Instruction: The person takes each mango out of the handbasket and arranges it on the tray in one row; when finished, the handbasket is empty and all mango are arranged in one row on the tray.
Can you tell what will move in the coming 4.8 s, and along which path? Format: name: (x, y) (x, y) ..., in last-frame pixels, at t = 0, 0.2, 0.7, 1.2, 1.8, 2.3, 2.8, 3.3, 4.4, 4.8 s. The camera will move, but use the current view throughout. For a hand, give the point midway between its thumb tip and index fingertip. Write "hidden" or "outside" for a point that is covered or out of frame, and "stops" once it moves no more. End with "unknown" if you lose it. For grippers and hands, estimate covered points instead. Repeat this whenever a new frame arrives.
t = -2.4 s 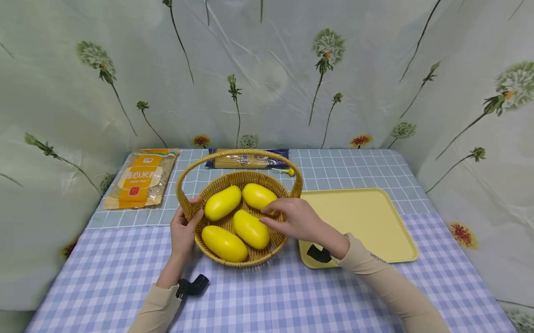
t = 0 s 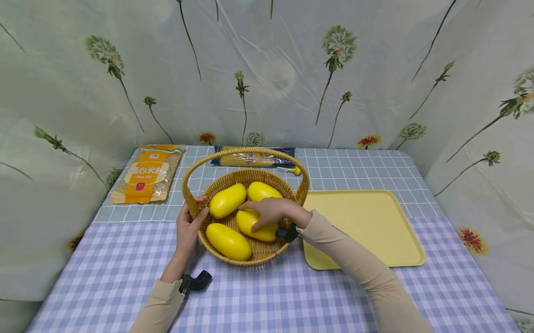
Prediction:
yellow mango: (256, 226) (255, 226) (254, 223) (256, 216) (266, 212) (293, 205) (326, 202) (330, 200) (321, 212) (318, 214)
right hand: (242, 220) (241, 221) (240, 219) (245, 213) (262, 208) (299, 203) (335, 196) (338, 194) (320, 201) (318, 203)

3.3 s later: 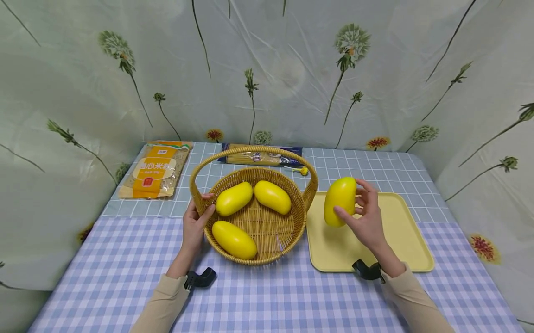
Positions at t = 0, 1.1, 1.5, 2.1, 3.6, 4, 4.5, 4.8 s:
yellow mango: (340, 202) (329, 213) (326, 216) stops
right hand: (346, 196) (328, 202) (325, 205) (324, 206) (334, 207) (334, 207) (312, 219) (292, 219)

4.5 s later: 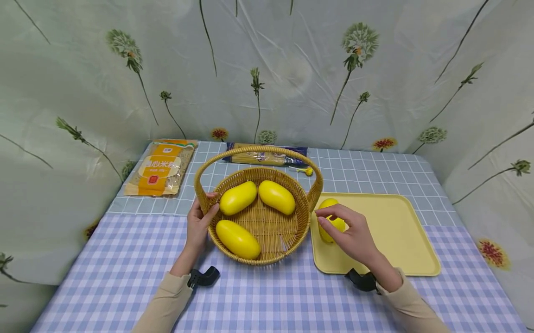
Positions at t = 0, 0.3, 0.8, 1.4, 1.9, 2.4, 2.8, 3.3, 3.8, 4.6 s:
yellow mango: (238, 239) (238, 239) (238, 239) (238, 239) (237, 240) (237, 239) (238, 240) (238, 240) (244, 238) (253, 229)
right hand: (317, 220) (297, 220) (258, 224) (236, 234) (232, 234) (228, 233) (227, 234) (226, 236) (228, 233) (242, 221)

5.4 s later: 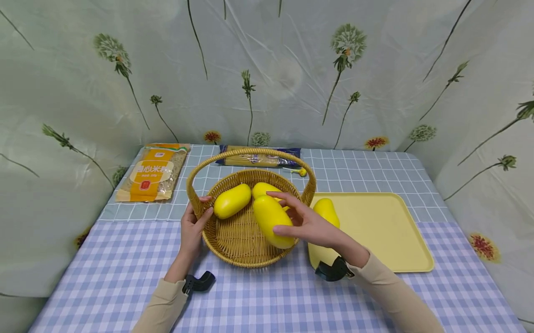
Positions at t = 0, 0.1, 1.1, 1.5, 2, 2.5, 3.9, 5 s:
yellow mango: (274, 222) (278, 222) (338, 217) (351, 208) (353, 212) (353, 216) stops
right hand: (268, 213) (273, 213) (339, 210) (350, 199) (348, 201) (347, 204) (348, 208) (311, 212)

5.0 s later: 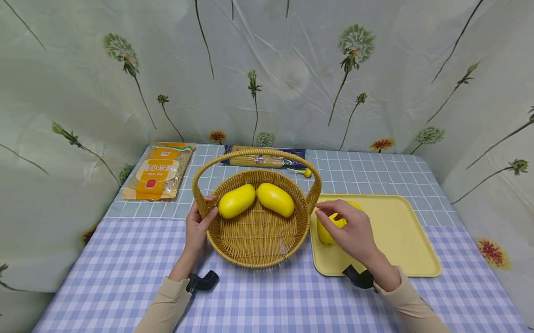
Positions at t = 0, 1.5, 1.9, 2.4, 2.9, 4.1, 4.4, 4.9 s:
yellow mango: (275, 200) (275, 199) (275, 200) (275, 202) (274, 206) (270, 214) (269, 216) (266, 217)
right hand: (316, 213) (254, 191) (256, 191) (261, 194) (260, 200) (254, 208) stops

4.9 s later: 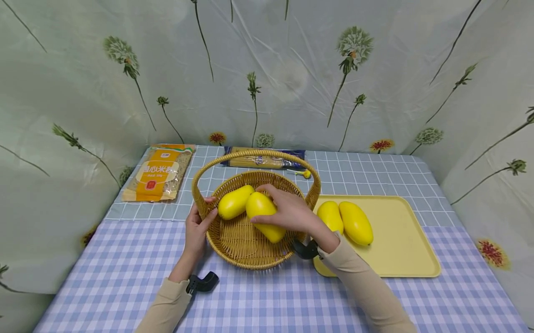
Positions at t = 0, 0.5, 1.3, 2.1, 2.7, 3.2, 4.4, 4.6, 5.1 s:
yellow mango: (265, 217) (267, 218) (296, 226) (354, 214) (379, 208) (383, 214) (381, 220) stops
right hand: (252, 206) (256, 206) (292, 219) (356, 202) (380, 192) (385, 198) (379, 205) (380, 205) (387, 206)

